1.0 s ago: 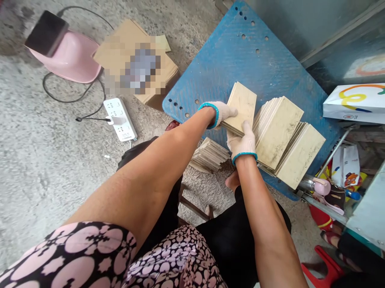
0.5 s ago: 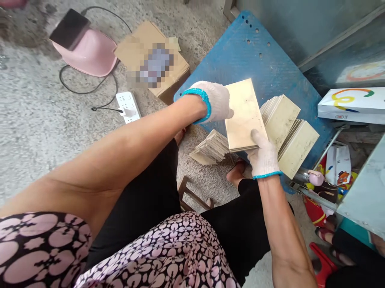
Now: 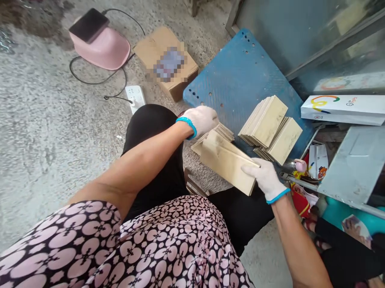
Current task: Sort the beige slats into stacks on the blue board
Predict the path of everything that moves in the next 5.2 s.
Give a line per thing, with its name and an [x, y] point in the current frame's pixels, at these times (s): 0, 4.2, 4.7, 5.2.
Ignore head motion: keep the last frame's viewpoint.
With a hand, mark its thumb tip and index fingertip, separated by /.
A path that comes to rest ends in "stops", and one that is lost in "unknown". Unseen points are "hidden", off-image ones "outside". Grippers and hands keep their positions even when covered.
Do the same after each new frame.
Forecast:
bundle of beige slats: [229, 163] [204, 146] stops
left hand: [216, 122]/[212, 125] [209, 169]/[208, 168] [204, 169]/[206, 169] [210, 172]/[212, 172]
right hand: [242, 168]/[243, 168] [217, 157]/[216, 159] [217, 156]/[218, 161] unknown

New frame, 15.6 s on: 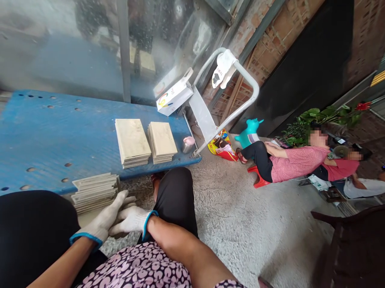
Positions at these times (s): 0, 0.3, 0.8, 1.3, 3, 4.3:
left hand: [128, 191]/[136, 200] [127, 189]/[138, 195] [90, 183]/[122, 178] [90, 175]/[125, 169] [116, 194]/[119, 197] unknown

